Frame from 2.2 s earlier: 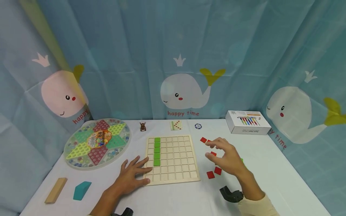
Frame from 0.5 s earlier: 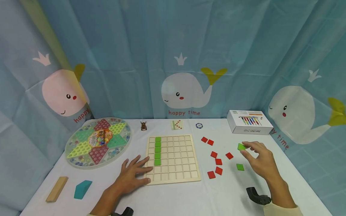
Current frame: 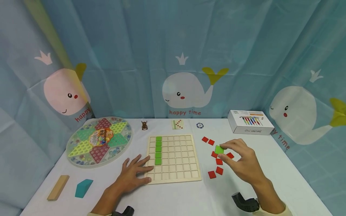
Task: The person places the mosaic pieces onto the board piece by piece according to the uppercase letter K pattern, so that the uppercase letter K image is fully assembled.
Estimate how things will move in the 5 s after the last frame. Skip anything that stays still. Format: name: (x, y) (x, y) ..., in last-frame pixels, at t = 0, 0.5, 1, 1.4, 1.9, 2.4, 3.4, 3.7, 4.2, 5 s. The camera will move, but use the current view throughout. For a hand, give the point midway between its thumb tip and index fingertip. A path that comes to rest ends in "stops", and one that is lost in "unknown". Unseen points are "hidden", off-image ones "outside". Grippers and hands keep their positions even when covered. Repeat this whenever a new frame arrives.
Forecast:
green square mosaic tile: (220, 150) (186, 155) (165, 162) (160, 167) stops
green square mosaic tile: (241, 167) (241, 167) (241, 167) (241, 167) (241, 167) (241, 167) (241, 167) (241, 167) (243, 163) (228, 154)
right hand: (217, 153) (181, 157) (160, 164) (155, 169) (153, 170) (162, 162) (234, 161) (237, 167) (242, 166) (227, 156)

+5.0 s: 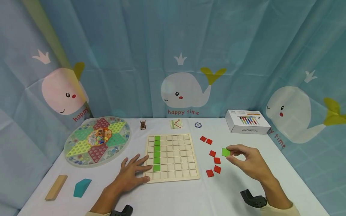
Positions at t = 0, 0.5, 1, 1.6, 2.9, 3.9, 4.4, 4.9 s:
green square mosaic tile: (225, 152) (194, 158) (166, 168) (157, 175) stops
red square mosaic tile: (228, 154) (228, 154) (228, 154) (228, 154) hidden (227, 153) (220, 141) (203, 136)
right hand: (225, 155) (191, 161) (163, 171) (153, 177) (213, 146) (225, 155) (218, 143) (200, 136)

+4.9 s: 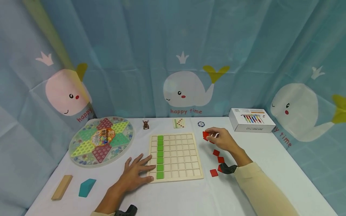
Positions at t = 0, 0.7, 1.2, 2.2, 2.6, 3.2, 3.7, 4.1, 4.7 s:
red square mosaic tile: (206, 136) (186, 133) (184, 136) stops
red square mosaic tile: (206, 138) (206, 138) (206, 138) (206, 138) (206, 138) (208, 135) (211, 130) (199, 131) (182, 137)
right hand: (203, 135) (183, 135) (181, 137) (201, 128) (203, 137) (205, 137) (208, 132) (195, 132) (178, 138)

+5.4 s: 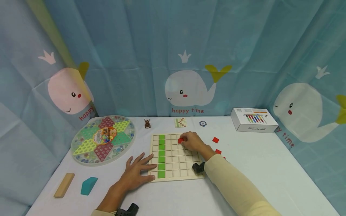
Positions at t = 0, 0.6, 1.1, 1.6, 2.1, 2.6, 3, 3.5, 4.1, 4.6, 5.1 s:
red square mosaic tile: (216, 140) (216, 140) (216, 140) (216, 140) (216, 140) (217, 137) (217, 132) (206, 131) (184, 135) (176, 144) (175, 146)
right hand: (177, 141) (180, 132) (200, 127) (211, 132) (213, 139) (216, 139) (215, 134) (205, 132) (181, 137) (173, 145) (172, 147)

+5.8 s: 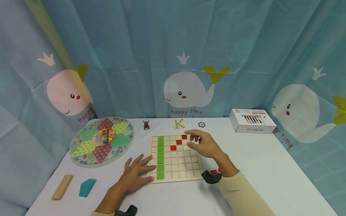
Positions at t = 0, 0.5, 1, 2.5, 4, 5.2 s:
red square mosaic tile: (217, 153) (217, 153) (217, 153) (219, 138) (169, 150) (167, 154)
right hand: (183, 140) (208, 140) (213, 148) (218, 141) (166, 151) (177, 143)

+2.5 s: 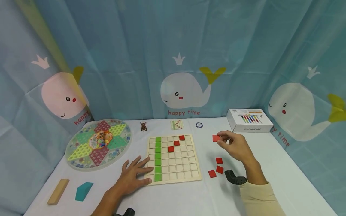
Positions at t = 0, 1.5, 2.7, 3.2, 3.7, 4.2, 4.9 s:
red square mosaic tile: (216, 138) (167, 151) (165, 155) stops
red square mosaic tile: (219, 160) (219, 160) (219, 160) (219, 160) (219, 160) (219, 160) (219, 150)
right hand: (215, 141) (164, 152) (174, 144) (199, 144) (214, 155) (218, 161) (219, 153)

